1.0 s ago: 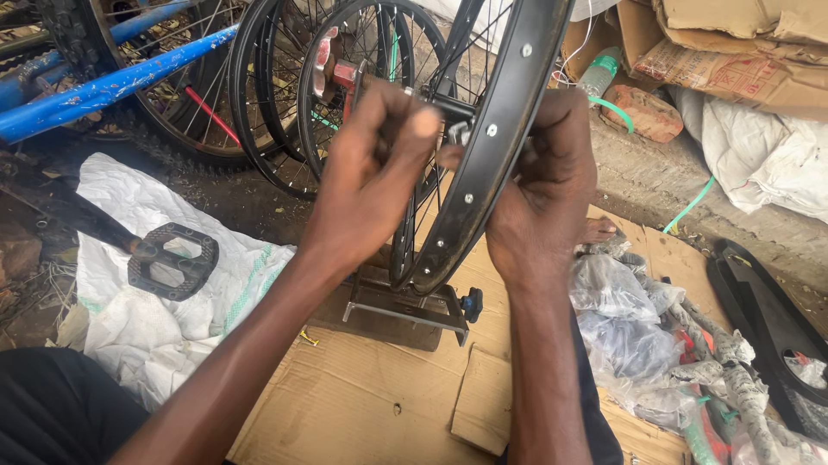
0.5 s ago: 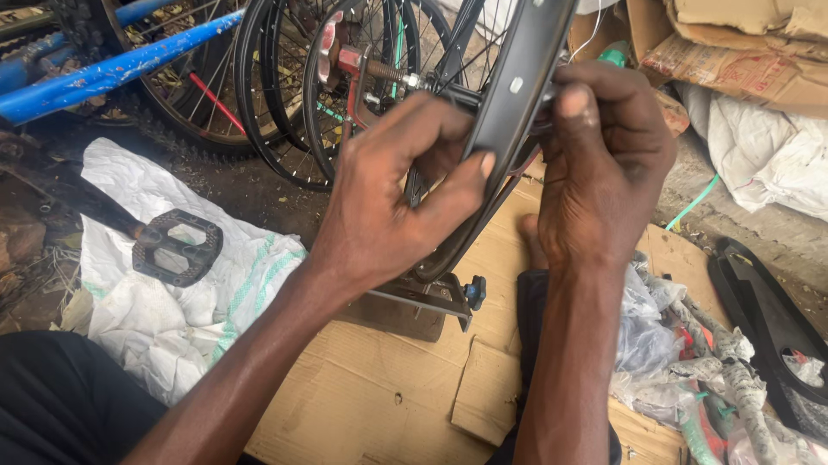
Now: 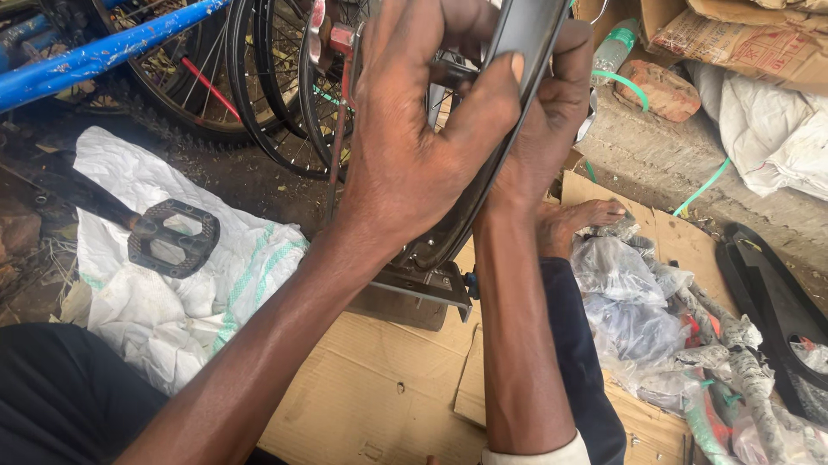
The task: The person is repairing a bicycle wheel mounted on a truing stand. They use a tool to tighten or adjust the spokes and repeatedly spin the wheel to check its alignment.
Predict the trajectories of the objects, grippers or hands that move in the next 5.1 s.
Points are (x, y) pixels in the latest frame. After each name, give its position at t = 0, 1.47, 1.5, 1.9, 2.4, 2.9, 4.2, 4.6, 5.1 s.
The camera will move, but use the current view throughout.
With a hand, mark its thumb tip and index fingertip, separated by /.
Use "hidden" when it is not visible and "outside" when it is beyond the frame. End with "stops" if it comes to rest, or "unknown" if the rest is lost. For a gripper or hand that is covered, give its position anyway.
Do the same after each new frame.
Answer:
black spoked bicycle wheel: (498, 103) (498, 114) (497, 117) (494, 120) (483, 143) (470, 143) (485, 144) (483, 142) (479, 134)
small metal spoke wrench: (585, 123) (588, 112) (587, 110) (595, 97) (603, 83) (598, 66) (595, 68) (595, 66) (600, 60)
left hand: (504, 78)/(482, 53) (499, 81)/(498, 22) (499, 80)/(497, 22) (507, 84)/(495, 46) (486, 134)/(468, 127) (387, 167)/(386, 214) (466, 215)/(430, 221) (463, 218)/(424, 227) (453, 222)/(411, 245)
right hand: (504, 51)/(513, 58) (500, 96)/(523, 68) (498, 94)/(522, 67) (505, 87)/(523, 87) (599, 108)/(585, 103) (585, 79)/(581, 85) (586, 79)/(578, 88) (586, 81)/(584, 78) (584, 80)/(581, 91)

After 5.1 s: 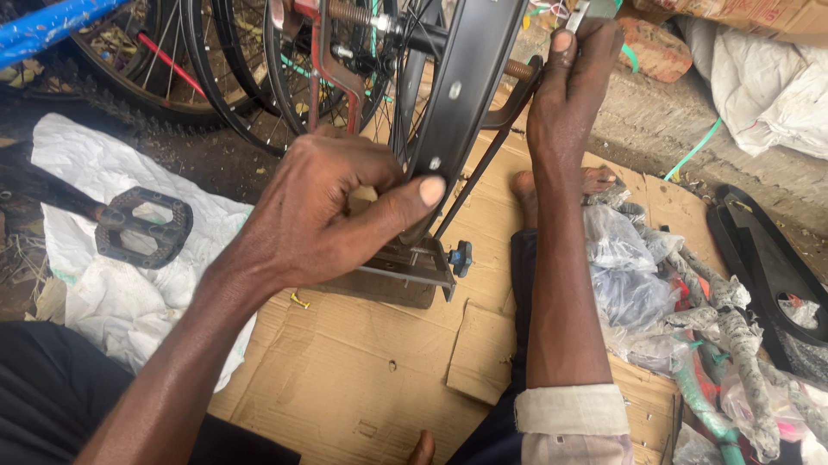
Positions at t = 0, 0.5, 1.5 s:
left hand: (429, 195)/(388, 221) (426, 191)/(407, 180) (326, 147)/(365, 202)

